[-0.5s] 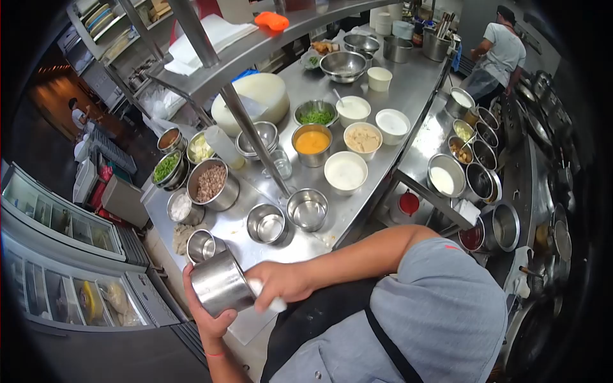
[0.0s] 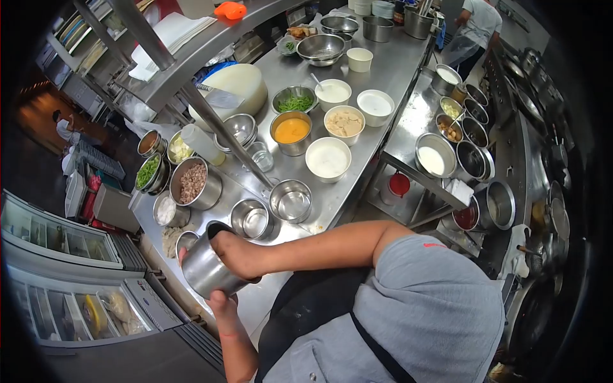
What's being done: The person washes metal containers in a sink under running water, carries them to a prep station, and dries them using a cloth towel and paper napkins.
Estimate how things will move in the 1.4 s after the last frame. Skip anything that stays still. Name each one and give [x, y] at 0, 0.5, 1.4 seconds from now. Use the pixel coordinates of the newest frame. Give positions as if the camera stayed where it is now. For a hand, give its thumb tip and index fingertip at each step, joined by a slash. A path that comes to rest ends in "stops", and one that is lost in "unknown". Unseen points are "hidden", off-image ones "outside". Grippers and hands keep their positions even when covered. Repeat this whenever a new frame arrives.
stainless steel cylindrical container: [213, 263] [226, 255] [233, 258]
left hand: [219, 299]/[189, 254] [235, 279]/[198, 249] [229, 272]/[212, 248]

